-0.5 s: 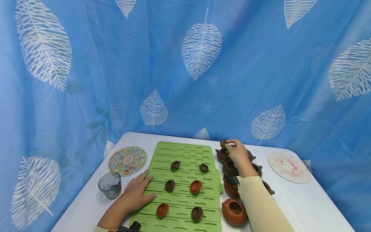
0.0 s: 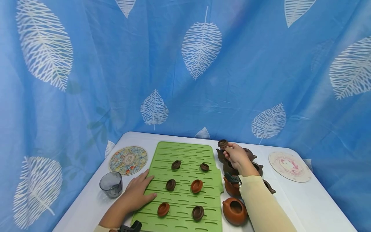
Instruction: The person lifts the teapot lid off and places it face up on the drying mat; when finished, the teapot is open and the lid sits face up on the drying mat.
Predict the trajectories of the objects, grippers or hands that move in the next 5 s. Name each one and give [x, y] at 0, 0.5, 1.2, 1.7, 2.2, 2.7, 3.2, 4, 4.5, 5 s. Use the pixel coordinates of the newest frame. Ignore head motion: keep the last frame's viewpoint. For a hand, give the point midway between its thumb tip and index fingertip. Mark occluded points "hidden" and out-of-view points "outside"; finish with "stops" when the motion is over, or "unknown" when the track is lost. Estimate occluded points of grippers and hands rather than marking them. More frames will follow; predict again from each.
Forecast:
dark brown clay teapot lid: [223, 144] [212, 143] [201, 152] stops
right hand: [225, 146] [215, 144] [206, 153] [206, 154] [209, 153] [234, 142] [252, 146] [250, 151] stops

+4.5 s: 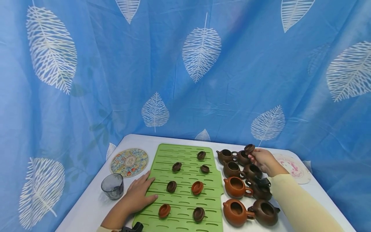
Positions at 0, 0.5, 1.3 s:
brown clay teapot lid: [249, 149] [248, 149] [217, 143]
right hand: [251, 153] [251, 154] [219, 145]

